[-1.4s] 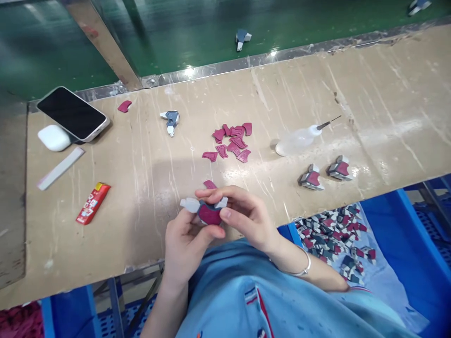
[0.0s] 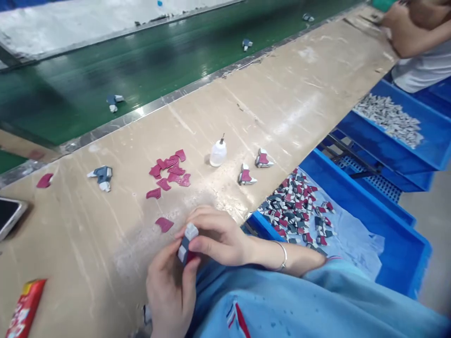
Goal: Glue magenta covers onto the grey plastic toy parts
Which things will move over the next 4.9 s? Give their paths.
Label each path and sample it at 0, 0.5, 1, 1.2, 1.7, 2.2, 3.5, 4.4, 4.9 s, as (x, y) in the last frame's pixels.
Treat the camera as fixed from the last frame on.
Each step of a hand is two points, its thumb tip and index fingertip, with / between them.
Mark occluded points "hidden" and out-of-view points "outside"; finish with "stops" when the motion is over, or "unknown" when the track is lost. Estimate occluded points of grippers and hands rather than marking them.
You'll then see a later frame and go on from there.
grey toy part with magenta cover: (187, 245) (276, 168) hidden hidden hidden hidden hidden hidden hidden
grey toy part with magenta cover: (264, 160) (286, 152) hidden hidden hidden hidden hidden hidden hidden
magenta cover: (164, 224) (164, 224) (156, 232) (63, 212) hidden hidden (64, 194) stops
grey plastic toy part: (113, 102) (113, 102) (113, 102) (113, 102) hidden hidden (154, 250) stops
clear glue bottle with needle tip: (218, 153) (218, 153) (218, 153) (218, 153) (218, 153) (218, 153) (186, 221) (187, 233) (193, 230)
left hand: (193, 254)/(180, 241) (161, 238)/(153, 218) (150, 234)/(149, 227) (74, 215)/(73, 213) (87, 124)/(69, 114) (91, 121)/(81, 113) (174, 249)/(148, 235) (171, 252)/(148, 235) (173, 249)/(146, 235)
right hand: (186, 243)/(178, 245) (265, 172)/(264, 171) (273, 161)/(270, 158) (258, 158)/(254, 156) (254, 150)/(245, 160) (238, 157)/(231, 169) (172, 240)/(174, 221) (176, 250)/(176, 228) (180, 246)/(182, 223)

